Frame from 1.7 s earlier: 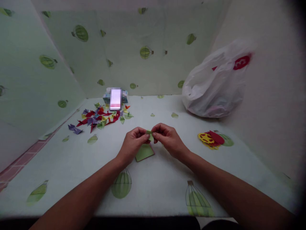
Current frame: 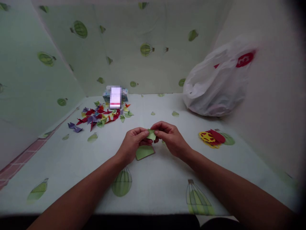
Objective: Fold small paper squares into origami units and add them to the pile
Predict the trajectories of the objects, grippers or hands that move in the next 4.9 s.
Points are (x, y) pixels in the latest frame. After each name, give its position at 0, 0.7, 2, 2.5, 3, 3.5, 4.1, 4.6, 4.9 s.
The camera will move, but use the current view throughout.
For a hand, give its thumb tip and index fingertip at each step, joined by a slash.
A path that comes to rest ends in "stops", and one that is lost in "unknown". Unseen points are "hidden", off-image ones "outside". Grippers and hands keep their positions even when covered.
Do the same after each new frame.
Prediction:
small folded green paper: (152, 135) (149, 133) (149, 134) (150, 134) (149, 130) stops

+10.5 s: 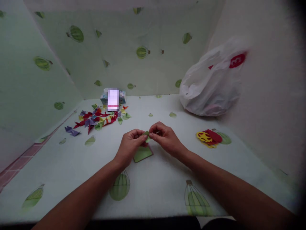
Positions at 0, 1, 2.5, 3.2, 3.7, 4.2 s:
left hand: (149, 135)/(147, 136) (147, 132)/(148, 136) (145, 131)/(149, 133) (148, 132)/(147, 134) (145, 130)/(144, 133) (144, 129)/(143, 132)

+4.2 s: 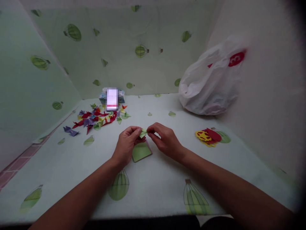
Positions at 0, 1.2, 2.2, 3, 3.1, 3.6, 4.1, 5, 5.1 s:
small folded green paper: (143, 134) (145, 134) (146, 135) (147, 138) (147, 138) (147, 138) (146, 139) (146, 135) (146, 136)
left hand: (143, 128)/(141, 131) (145, 131)/(144, 132) (146, 132)/(144, 133) (148, 134)/(146, 134) (147, 133)/(147, 135) (146, 133)/(146, 137) (147, 132)/(146, 138) (149, 135)/(148, 133) (148, 134)/(148, 132)

